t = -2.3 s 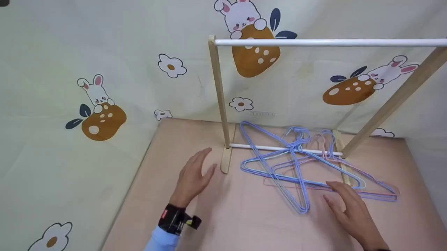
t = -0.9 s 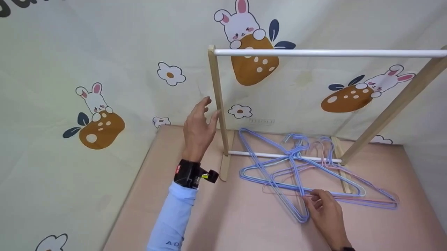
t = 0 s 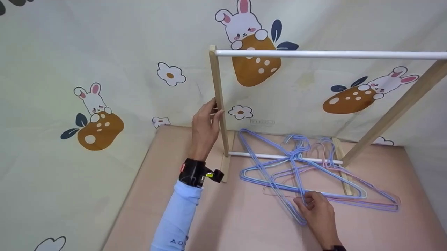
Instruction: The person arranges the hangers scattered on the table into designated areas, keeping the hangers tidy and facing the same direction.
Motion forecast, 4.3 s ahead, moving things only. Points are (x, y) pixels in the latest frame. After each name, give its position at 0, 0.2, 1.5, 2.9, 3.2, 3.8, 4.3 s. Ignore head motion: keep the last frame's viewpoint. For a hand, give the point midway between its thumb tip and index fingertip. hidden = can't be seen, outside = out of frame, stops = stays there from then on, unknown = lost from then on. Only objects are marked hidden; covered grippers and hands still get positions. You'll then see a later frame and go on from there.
blue wire hanger: (280, 169) (280, 169) (281, 171) (299, 166) (321, 160) (348, 146) (353, 146)
right hand: (296, 201) (297, 201) (306, 200) (336, 195) (365, 190) (393, 180) (403, 180)

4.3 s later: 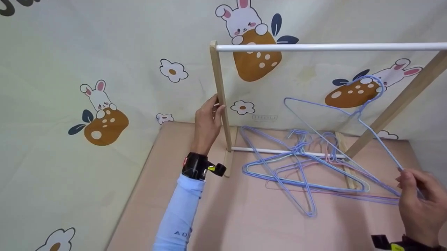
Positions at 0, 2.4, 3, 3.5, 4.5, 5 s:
blue wire hanger: (355, 139) hidden hidden (400, 113) stops

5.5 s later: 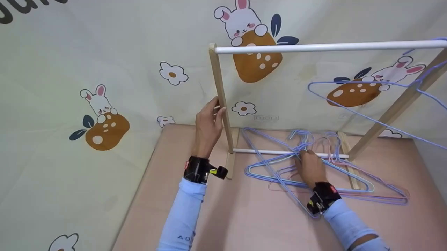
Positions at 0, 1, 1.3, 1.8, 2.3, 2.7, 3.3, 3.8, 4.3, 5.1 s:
blue wire hanger: (286, 166) (290, 166) (293, 164) (303, 160) (312, 156) (328, 149) (365, 136) (390, 127) (405, 115) (397, 114)
right hand: (295, 161) (299, 158) (302, 157) (308, 151) (315, 145) (331, 137) (374, 122) (404, 112) (428, 98) (419, 94)

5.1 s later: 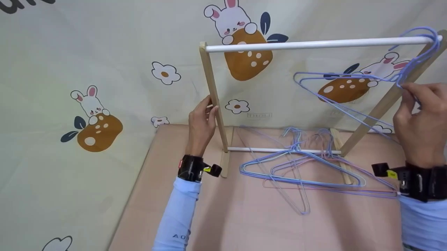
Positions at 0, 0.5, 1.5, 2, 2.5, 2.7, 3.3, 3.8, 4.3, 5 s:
blue wire hanger: (279, 164) (279, 164) (279, 164) (279, 164) (279, 164) (279, 164) (279, 164) (279, 165) (284, 165) (291, 162)
right hand: (404, 88) (406, 92) (322, 136) (299, 152) (293, 158) (293, 159) (291, 164) (294, 164) (300, 162) (302, 157)

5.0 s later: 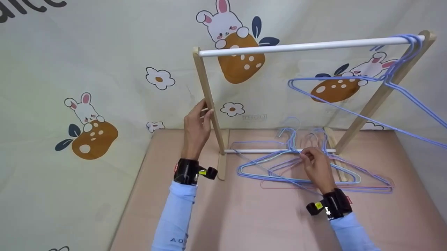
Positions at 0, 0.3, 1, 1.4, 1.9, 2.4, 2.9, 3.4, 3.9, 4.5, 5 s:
blue wire hanger: (287, 162) (288, 161) (296, 150) (298, 149) (304, 142) (312, 134) (321, 128) (332, 122) (349, 112) (364, 104) (363, 103)
right hand: (298, 157) (298, 156) (304, 148) (308, 146) (315, 140) (326, 132) (337, 125) (352, 119) (369, 109) (391, 99) (388, 98)

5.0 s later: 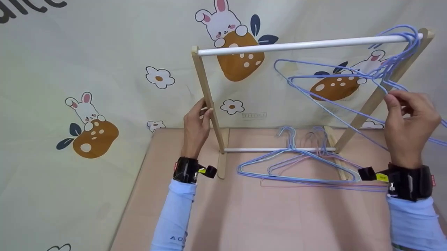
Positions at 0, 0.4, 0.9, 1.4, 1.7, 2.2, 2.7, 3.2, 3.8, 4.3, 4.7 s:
right hand: (387, 95) (382, 98) (386, 99) (364, 110) (338, 123) (303, 148) (301, 156) (305, 157) (306, 157) (310, 155) (310, 152)

